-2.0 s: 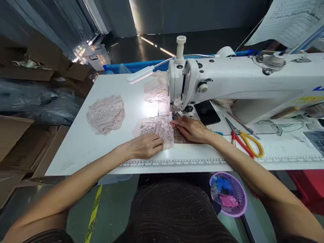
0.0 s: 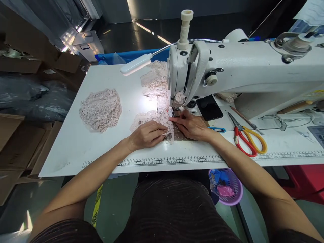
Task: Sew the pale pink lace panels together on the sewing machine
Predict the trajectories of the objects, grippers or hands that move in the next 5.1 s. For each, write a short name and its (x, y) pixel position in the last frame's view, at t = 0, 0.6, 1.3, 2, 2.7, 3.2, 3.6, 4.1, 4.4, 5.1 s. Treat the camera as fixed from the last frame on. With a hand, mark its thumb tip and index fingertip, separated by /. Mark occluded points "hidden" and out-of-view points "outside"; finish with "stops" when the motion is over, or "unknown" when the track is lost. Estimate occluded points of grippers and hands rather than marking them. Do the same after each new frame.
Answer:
pale pink lace panel: (154, 126) (154, 125) (156, 132) (157, 132) (157, 133) (157, 133) (157, 132) (156, 127) stops
left hand: (165, 137)/(167, 136) (168, 140)/(169, 139) (169, 131)/(169, 122) (169, 132)/(169, 122) (167, 130)/(167, 123) (170, 132)/(169, 122) (170, 130)/(171, 121) (170, 128)/(172, 117) stops
right hand: (177, 125)/(170, 119) (179, 126)/(170, 119) (181, 132)/(170, 131) (180, 132)/(170, 131) (180, 132)/(170, 132) (180, 133)/(170, 131) (179, 133)/(170, 131) (179, 130)/(170, 127) stops

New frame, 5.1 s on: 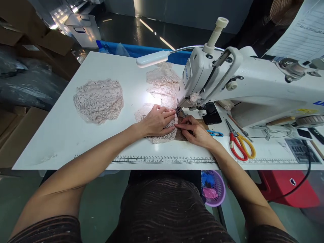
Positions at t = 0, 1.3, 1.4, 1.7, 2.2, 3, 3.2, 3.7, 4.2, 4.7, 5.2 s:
pale pink lace panel: (158, 124) (160, 124) (159, 124) (159, 122) (159, 123) (159, 121) (159, 121) (161, 119) (161, 112) (159, 113) (160, 114)
left hand: (175, 128)/(176, 118) (174, 128)/(177, 120) (175, 127)/(177, 122) (172, 127)/(176, 123) (173, 126)/(176, 122) (176, 124)/(176, 117) (176, 121)/(177, 114) (169, 103)/(168, 101) (173, 123)/(174, 123) (173, 129)/(174, 127) (174, 128)/(177, 127)
right hand: (183, 131)/(172, 127) (183, 130)/(174, 126) (182, 130)/(174, 127) (181, 130)/(173, 126) (182, 130)/(173, 127) (181, 126)/(174, 121) (181, 125)/(175, 120) (182, 128)/(175, 121) (188, 126)/(181, 124) (184, 134)/(175, 130) (185, 134)/(176, 131)

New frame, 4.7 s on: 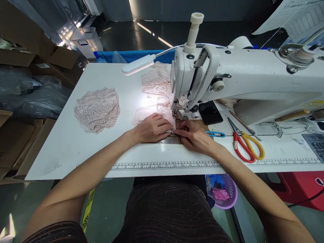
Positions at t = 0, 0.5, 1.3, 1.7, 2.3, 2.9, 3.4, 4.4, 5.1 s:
blue thread snips: (215, 134) (215, 134) (211, 131) (205, 131) (179, 119) (177, 118) (193, 125) (194, 129) (194, 129)
left hand: (169, 133)/(171, 131) (170, 132)/(173, 131) (170, 131)/(173, 133) (170, 121)/(168, 118) (170, 122)/(168, 109) (169, 121)/(167, 108) (168, 135)/(169, 132) (171, 135)/(171, 133) (171, 137)/(172, 128)
right hand: (182, 137)/(173, 134) (183, 137)/(173, 134) (205, 131)/(200, 127) (205, 134)/(203, 136) (176, 121)/(178, 123) (169, 119)/(173, 121) (190, 129)/(189, 125) (180, 131)/(172, 129) (178, 127)/(171, 122)

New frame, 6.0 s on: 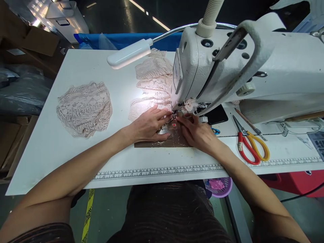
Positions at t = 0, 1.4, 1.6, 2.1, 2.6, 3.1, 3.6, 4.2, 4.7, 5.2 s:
pale pink lace panel: (151, 112) hidden (156, 107) (155, 102) stops
pale pink lace panel: (85, 109) (85, 109) (85, 109) (89, 112) (92, 112) (143, 138) (146, 131) (156, 179) (150, 150) (155, 141)
right hand: (183, 127)/(178, 120) (200, 144)/(193, 138) (199, 145)/(193, 140) (198, 147)/(194, 140) (198, 146)/(195, 140) (199, 145)/(194, 139) (202, 149)/(196, 141) (171, 190)/(162, 165) (178, 150)/(178, 152) (179, 132)/(178, 130)

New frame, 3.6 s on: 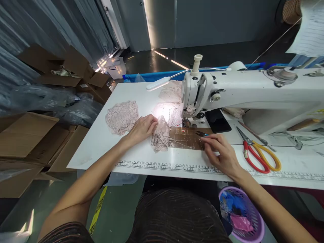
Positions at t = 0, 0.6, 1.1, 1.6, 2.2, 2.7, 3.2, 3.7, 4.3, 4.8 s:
pale pink lace panel: (160, 134) (166, 164) (163, 148) (168, 143) (166, 144) (169, 142) (167, 141) stops
left hand: (157, 125)/(157, 126) (176, 158)/(181, 152) (157, 130)/(159, 127) (173, 114)/(176, 112) (175, 127)/(173, 124) (181, 147)/(184, 132) (181, 142)/(182, 141) (180, 139)/(182, 139) (180, 144)/(179, 145) (180, 143)/(179, 145)
right hand: (205, 147)/(199, 140) (177, 168)/(172, 148) (184, 145)/(185, 148) (186, 135)/(186, 134) (186, 130)/(190, 133) (190, 138)/(193, 138) (186, 138)/(184, 139) (189, 135)/(181, 130) (189, 136)/(181, 130) (192, 137)/(182, 133)

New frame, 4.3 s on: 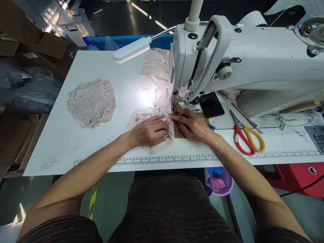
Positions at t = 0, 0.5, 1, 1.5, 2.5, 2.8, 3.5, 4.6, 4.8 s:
pale pink lace panel: (152, 131) (153, 131) (154, 131) (154, 132) (153, 124) (154, 123) (154, 123) (152, 121) (152, 120)
left hand: (169, 135)/(168, 135) (169, 134)/(167, 135) (167, 129)/(168, 120) (167, 128)/(169, 120) (168, 123)/(172, 115) (169, 123)/(172, 114) (169, 123)/(172, 115) (169, 122)/(171, 118) (169, 121)/(171, 120)
right hand: (179, 124)/(170, 118) (182, 126)/(171, 121) (179, 129)/(169, 127) (179, 129)/(170, 128) (179, 126)/(170, 123) (179, 125)/(171, 122) (179, 125)/(170, 122) (180, 124)/(172, 120) (181, 124)/(172, 119)

